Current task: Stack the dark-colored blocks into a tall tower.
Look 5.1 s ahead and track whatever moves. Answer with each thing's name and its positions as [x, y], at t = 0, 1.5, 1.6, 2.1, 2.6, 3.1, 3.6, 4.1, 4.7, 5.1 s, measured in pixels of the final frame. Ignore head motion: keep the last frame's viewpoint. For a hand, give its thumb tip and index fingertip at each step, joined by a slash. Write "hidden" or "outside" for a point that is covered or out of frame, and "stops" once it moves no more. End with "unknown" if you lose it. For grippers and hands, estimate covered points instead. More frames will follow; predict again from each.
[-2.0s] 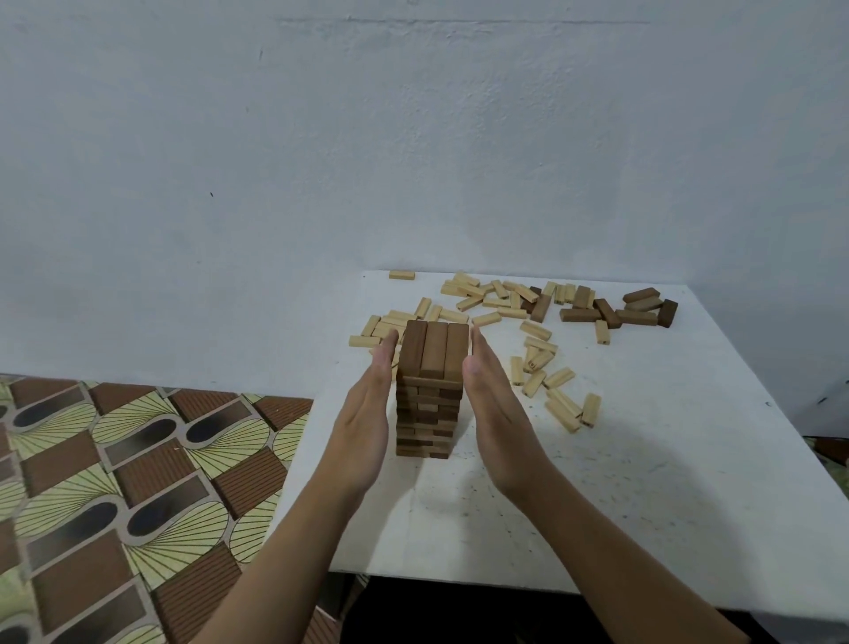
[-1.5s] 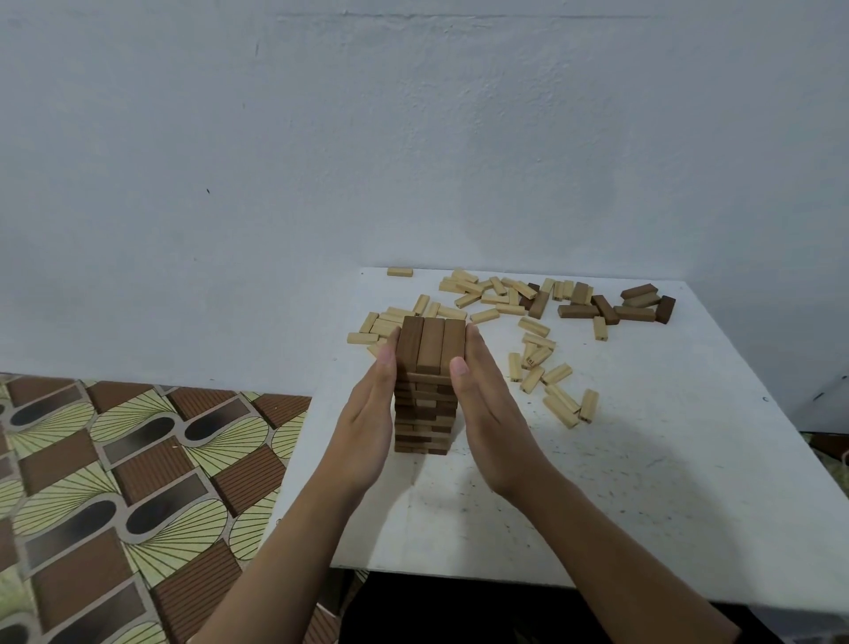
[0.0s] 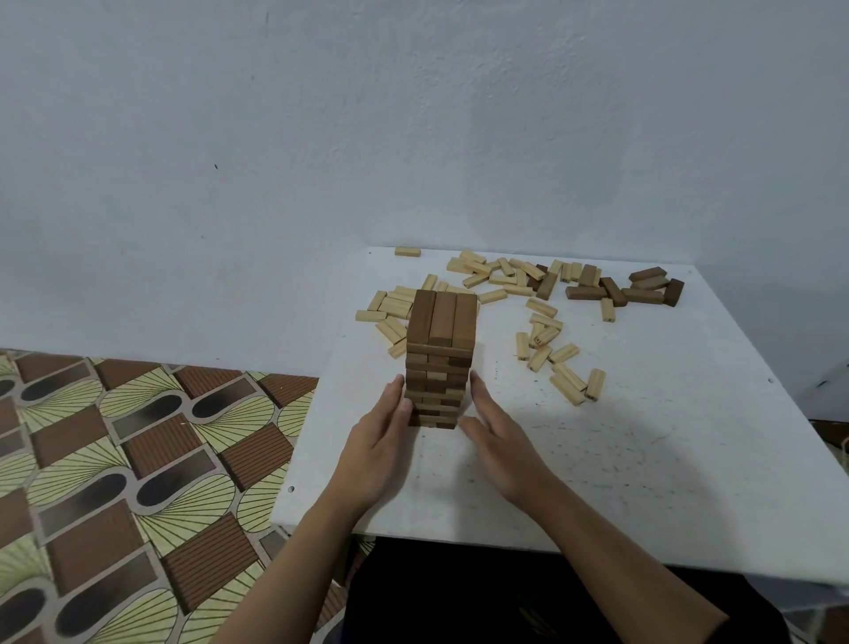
left hand: [406, 398]/[418, 371] [408, 392]/[418, 361] [408, 392]/[418, 362] [407, 391]/[418, 364] [407, 391]/[419, 366] [394, 361]/[390, 324] [405, 353]/[405, 314] [405, 356]/[407, 316] [392, 355]/[395, 324] [405, 393]/[417, 365]
right hand: [458, 409]/[466, 364] [452, 393]/[456, 345] [452, 390]/[455, 346] [452, 388]/[456, 346] [451, 387]/[456, 345] [482, 363]/[480, 332] [475, 350]/[473, 313] [468, 351]/[469, 314] [476, 361]/[483, 327] [468, 389]/[476, 355]

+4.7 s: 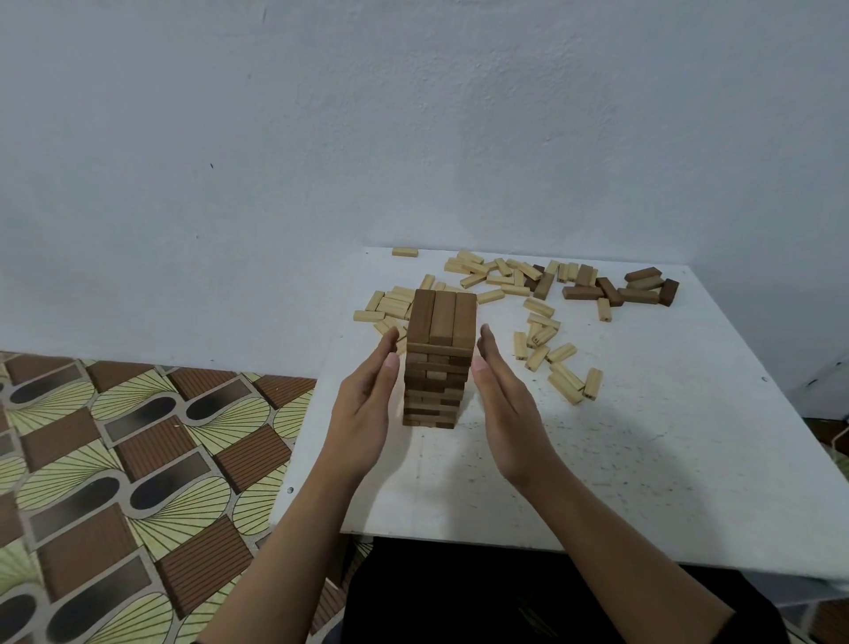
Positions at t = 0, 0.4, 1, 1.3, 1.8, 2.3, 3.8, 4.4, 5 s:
left hand: [392, 355]/[395, 324] [405, 393]/[416, 364] [405, 394]/[414, 365] [405, 395]/[415, 366] [405, 395]/[415, 367] [397, 400]/[411, 361] [402, 397]/[413, 384] [405, 398]/[410, 369] [405, 405]/[411, 367]
right hand: [476, 360]/[482, 326] [468, 388]/[475, 354] [447, 401]/[459, 354] [446, 401]/[458, 355] [446, 401]/[457, 355] [452, 402]/[460, 354] [457, 398]/[462, 373] [457, 402]/[460, 373] [454, 404]/[460, 373]

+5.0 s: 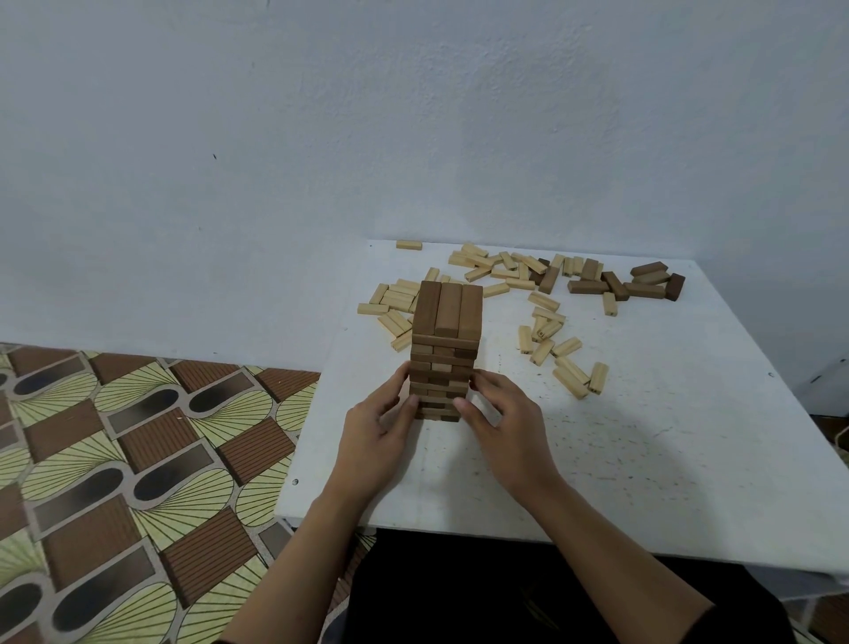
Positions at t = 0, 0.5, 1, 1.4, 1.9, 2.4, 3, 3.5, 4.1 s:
brown wooden block: [616, 285] [616, 285] [616, 285] [616, 285] [616, 285] [615, 285] [631, 311] [635, 371] [597, 434]
medium brown wooden block: [645, 289] [645, 289] [645, 289] [645, 289] [645, 289] [649, 295] [660, 324] [660, 391] [616, 436]
darkest brown wooden block: [674, 285] [674, 285] [674, 285] [674, 285] [674, 285] [678, 287] [678, 311] [667, 383] [634, 422]
left hand: [410, 397]/[416, 360] [404, 392]/[406, 408] [558, 421]/[563, 442] [620, 379]/[610, 350] [605, 330]/[609, 298] [648, 316]/[629, 294] [650, 331]/[648, 308] [645, 404]/[653, 380] [610, 467]/[615, 424]
right hand: [459, 397]/[465, 366] [505, 392]/[497, 398] [608, 390]/[602, 393] [662, 366]/[657, 359] [655, 311]/[661, 290] [664, 308]/[657, 293] [666, 336]/[661, 324] [666, 401]/[651, 393] [620, 433]/[617, 421]

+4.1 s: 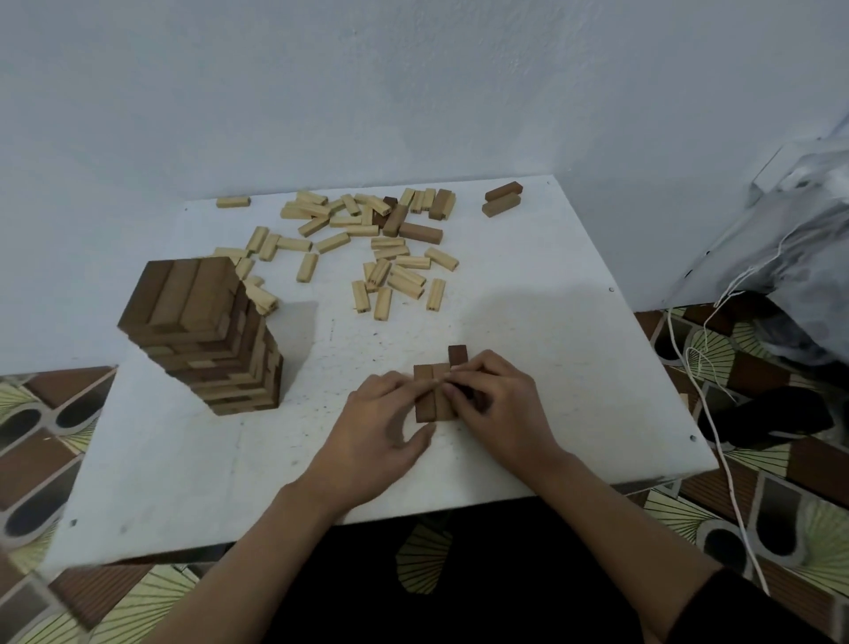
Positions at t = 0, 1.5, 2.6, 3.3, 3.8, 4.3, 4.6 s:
brown wooden block: [424, 393] [400, 396] [380, 411] [379, 408] [397, 431] [402, 427] [403, 426]
medium brown wooden block: [444, 390] [419, 394] [398, 405] stops
darkest brown wooden block: [463, 372] [438, 392] [416, 397] [411, 392] [395, 392] [401, 389] [402, 389]
left hand: [434, 426]/[439, 379] [423, 429]/[415, 362] [397, 453]/[386, 355] [328, 416]/[356, 370] [357, 422]/[358, 379] [386, 433]/[375, 373] [386, 434]/[378, 377]
right hand: [448, 387]/[446, 374] [416, 429]/[409, 367] [391, 440]/[389, 354] [364, 419]/[409, 341] [398, 443]/[379, 357] [416, 422]/[427, 364] [419, 425]/[425, 370]

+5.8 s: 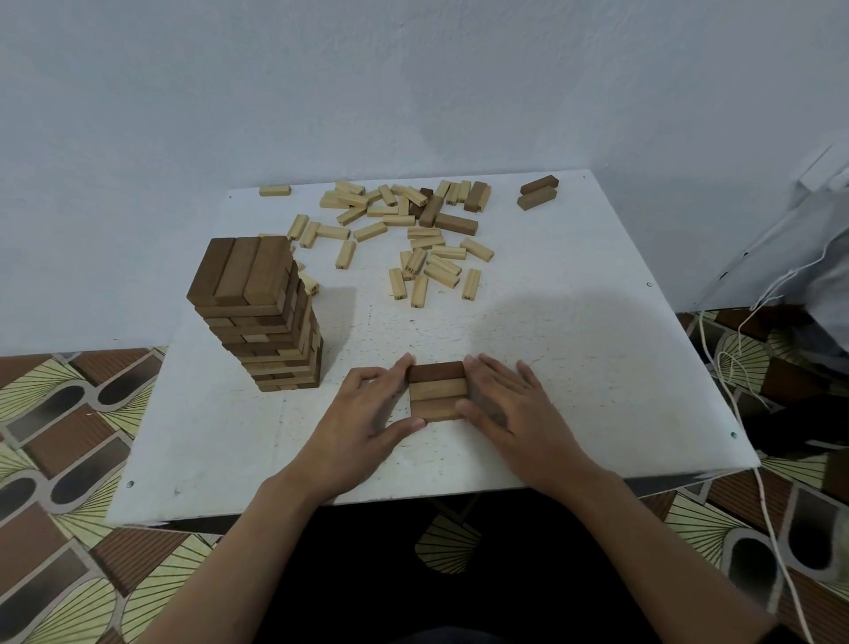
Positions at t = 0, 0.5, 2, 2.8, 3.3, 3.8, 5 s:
brown wooden block: [439, 408] [440, 408] [450, 405] [441, 407] [444, 407] [456, 371] [221, 256]
medium brown wooden block: [438, 389] [438, 390] [449, 383] [441, 389] [442, 389] [455, 348] [227, 232]
darkest brown wooden block: [436, 370] [436, 372] [451, 363] [442, 371] [443, 371] [456, 327] [233, 212]
left hand: [419, 414]/[406, 348] [418, 413]/[405, 347] [450, 418]/[445, 362] [440, 419]/[438, 368] [441, 419]/[437, 369] [453, 386]/[444, 326] [207, 277]/[224, 218]
right hand: [460, 398]/[465, 352] [447, 424]/[449, 349] [458, 416]/[461, 360] [449, 417]/[451, 359] [449, 417]/[452, 362] [467, 389]/[466, 326] [225, 271]/[251, 203]

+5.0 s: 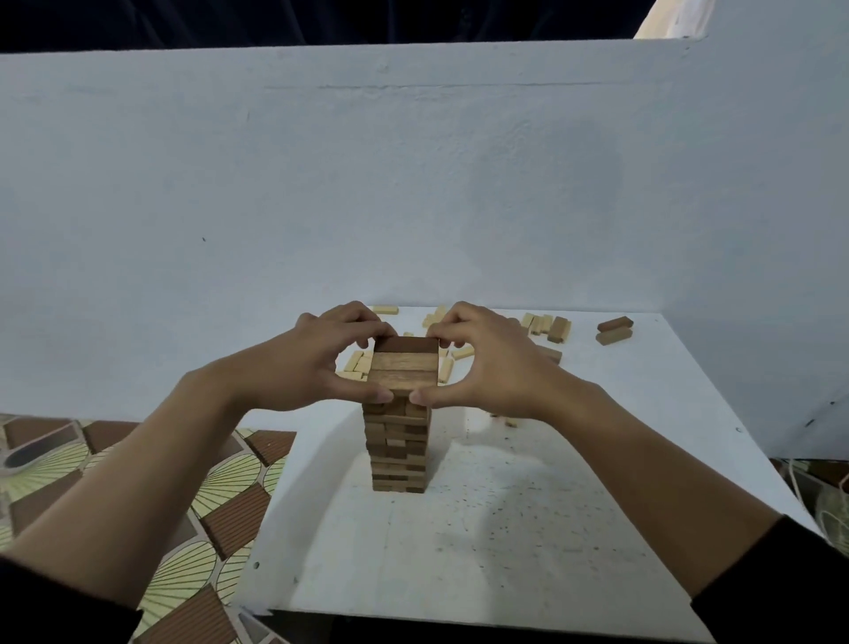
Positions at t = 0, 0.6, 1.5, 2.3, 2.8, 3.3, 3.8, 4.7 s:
bunch of light wooden blocks: [512, 389] [512, 389] [512, 389] [512, 389] [512, 389] [505, 390] [472, 386] [444, 374]
left hand: [390, 395]/[399, 349] [386, 406]/[395, 358] [382, 393]/[390, 337] [484, 341]/[474, 355] [553, 403]/[554, 385] [539, 398]/[531, 370] [503, 390]/[504, 375] [504, 387]/[519, 356]
right hand: [406, 392]/[418, 340] [399, 405]/[412, 355] [404, 389]/[424, 338] [514, 363]/[516, 372] [595, 398]/[591, 403] [554, 396]/[539, 378] [592, 402]/[580, 386] [566, 387]/[552, 365]

